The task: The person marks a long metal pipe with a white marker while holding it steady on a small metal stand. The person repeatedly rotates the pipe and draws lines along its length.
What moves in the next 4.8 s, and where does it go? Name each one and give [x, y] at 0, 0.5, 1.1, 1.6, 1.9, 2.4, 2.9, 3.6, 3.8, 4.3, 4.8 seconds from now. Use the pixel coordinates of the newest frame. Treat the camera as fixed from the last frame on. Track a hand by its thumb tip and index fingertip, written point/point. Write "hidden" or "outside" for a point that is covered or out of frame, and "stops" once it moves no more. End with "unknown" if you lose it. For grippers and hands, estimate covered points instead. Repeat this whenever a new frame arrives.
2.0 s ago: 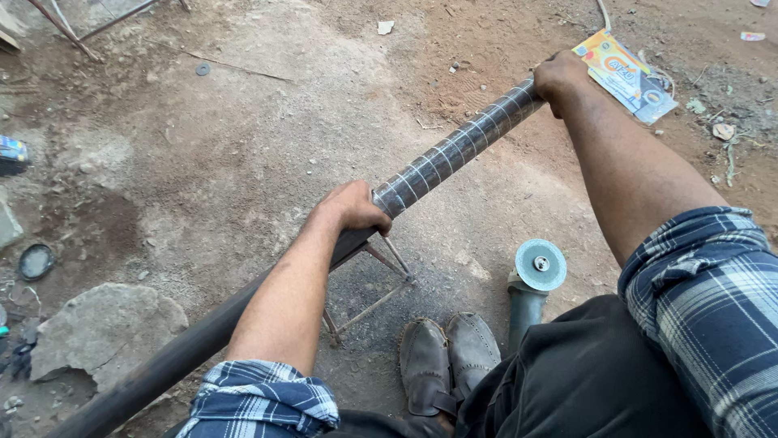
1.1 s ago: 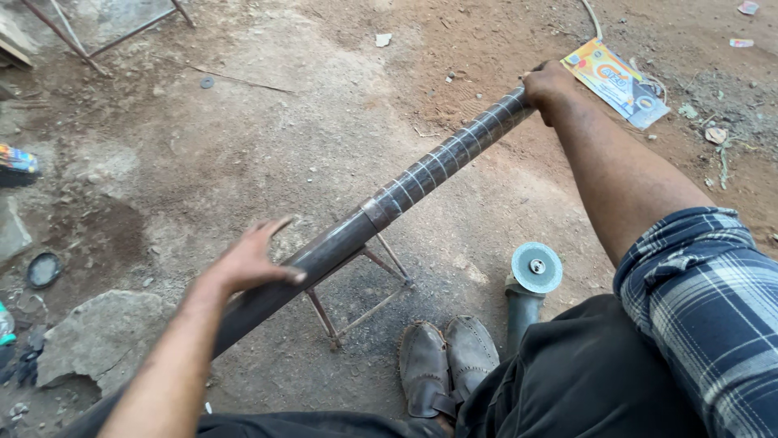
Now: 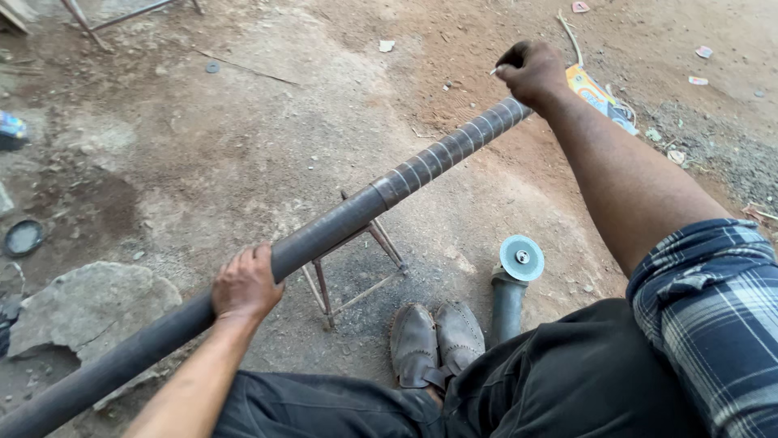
long dark metal pipe: [337, 225] [332, 230] [331, 234] [330, 235] [328, 236] [325, 237] [325, 237] [328, 234] [326, 234] [327, 235] [318, 233]
small white marker: [497, 71] [432, 115] [384, 182] [382, 183] hidden hidden hidden hidden hidden hidden hidden
left hand: [277, 283]/[259, 248] [288, 283]/[269, 242] [293, 283]/[271, 252] [295, 283]/[270, 251] [295, 283]/[269, 252] [293, 296]/[275, 262] [288, 292]/[276, 263] [286, 282]/[276, 262] [287, 281]/[276, 258] [287, 286]/[275, 264] [283, 288]/[271, 258]
right hand: [497, 69]/[499, 68] [432, 158]/[427, 158] [383, 177]/[381, 177] [380, 180]/[381, 180] [378, 180]/[380, 179] [376, 183]/[379, 183] [380, 184]/[381, 181] [373, 180]/[380, 179] stops

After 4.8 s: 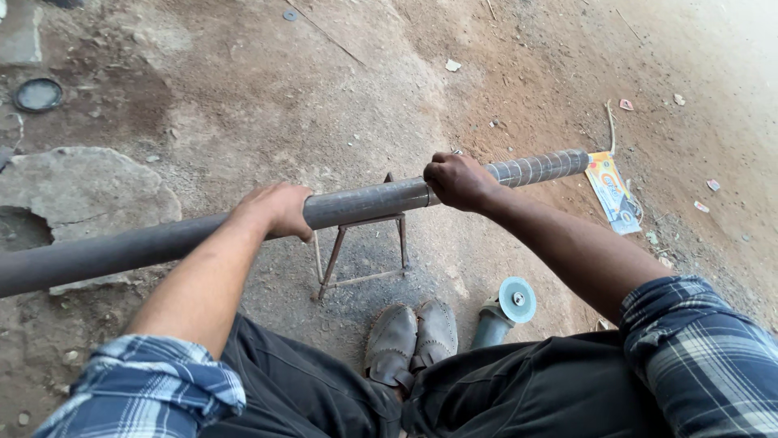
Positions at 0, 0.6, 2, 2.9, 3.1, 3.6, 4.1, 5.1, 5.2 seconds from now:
left hand: [308, 240]/[306, 209] [306, 239]/[302, 210] [313, 238]/[308, 202] [308, 225]/[308, 207] [313, 228]/[311, 205] [302, 216]/[310, 200] [304, 230]/[305, 207] [310, 245]/[302, 202] [319, 253]/[305, 199]
right hand: [424, 178]/[428, 180] [425, 180]/[427, 181] [425, 176]/[430, 177] [435, 176]/[435, 176] [433, 173]/[436, 176] [431, 175]/[433, 175] [434, 178]/[435, 177] [446, 158]/[445, 161] [475, 145]/[473, 147]

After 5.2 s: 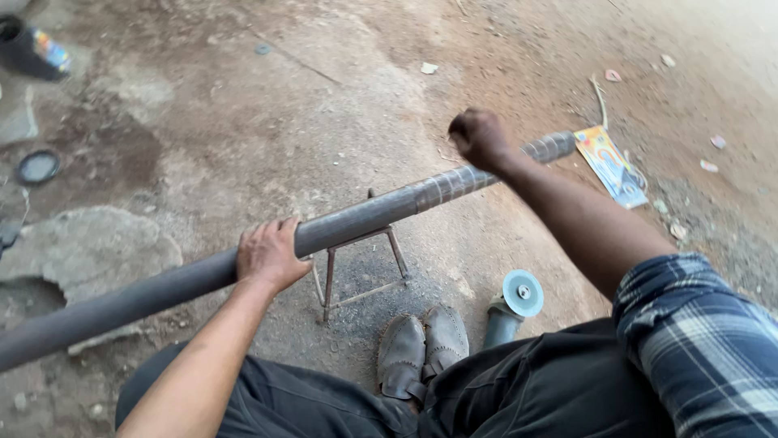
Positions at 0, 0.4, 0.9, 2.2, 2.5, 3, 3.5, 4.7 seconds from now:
long dark metal pipe: [349, 223] [365, 226] [368, 215] [364, 218] [365, 212] [363, 216] [364, 212] [372, 209]
small white marker: hidden [569, 110] [592, 146] hidden [600, 127] [596, 129] [594, 128] [595, 119]
left hand: [316, 265]/[294, 215] [424, 234]/[409, 182] [417, 216]/[402, 191] [416, 220]/[404, 202] [429, 220]/[409, 183] [433, 208]/[413, 196] [428, 220]/[414, 178] [435, 211]/[417, 194]
right hand: [453, 133]/[452, 135] [573, 109]/[575, 108] [590, 147]/[592, 148] [602, 134]/[604, 132] [612, 125]/[613, 123] [606, 124]/[609, 126] [602, 123]/[606, 129] [603, 123]/[602, 124]

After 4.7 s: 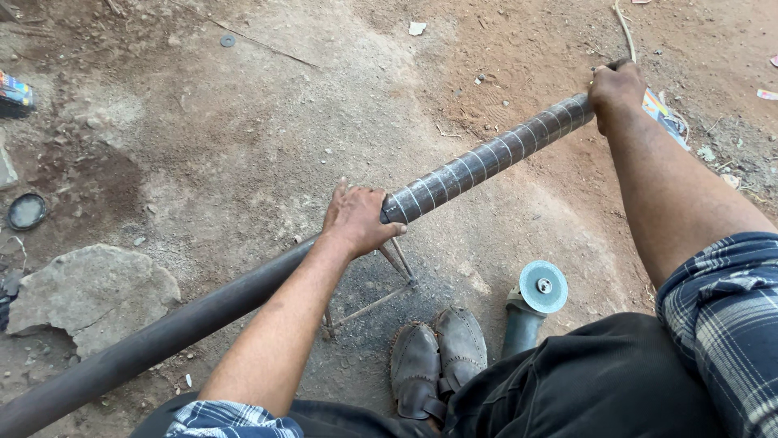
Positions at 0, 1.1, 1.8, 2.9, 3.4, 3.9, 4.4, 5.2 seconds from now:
left hand: [405, 231]/[384, 212] [406, 238]/[380, 203] [406, 231]/[384, 202] [412, 236]/[383, 197] [411, 239]/[384, 191] [412, 239]/[385, 178] [409, 235]/[388, 193] [414, 233]/[386, 200]

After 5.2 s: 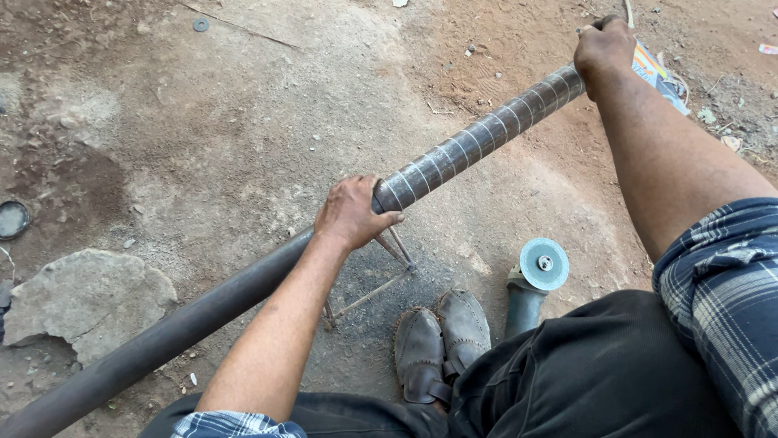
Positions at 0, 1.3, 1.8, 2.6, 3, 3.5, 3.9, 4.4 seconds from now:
left hand: [403, 221]/[373, 188] [404, 215]/[381, 199] [404, 214]/[381, 199] [402, 211]/[381, 197] [404, 223]/[376, 185] [401, 215]/[378, 202] [402, 224]/[375, 170] [398, 212]/[379, 183]

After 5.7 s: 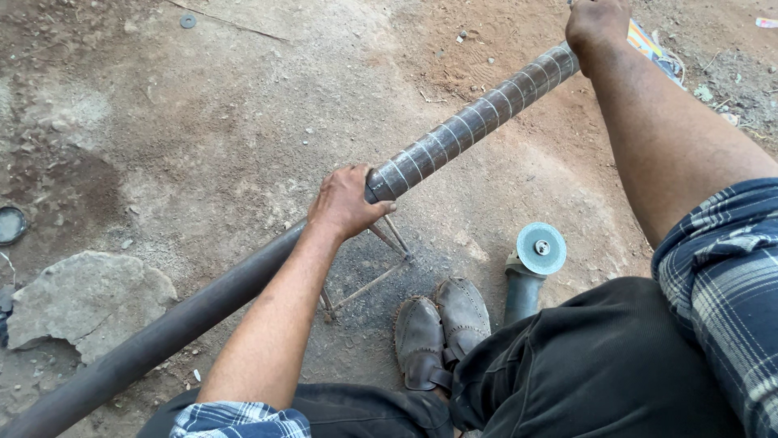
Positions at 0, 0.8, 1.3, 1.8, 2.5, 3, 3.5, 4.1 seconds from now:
right hand: [579, 21]/[591, 18] [584, 50]/[583, 29] [578, 6]/[588, 5] stops

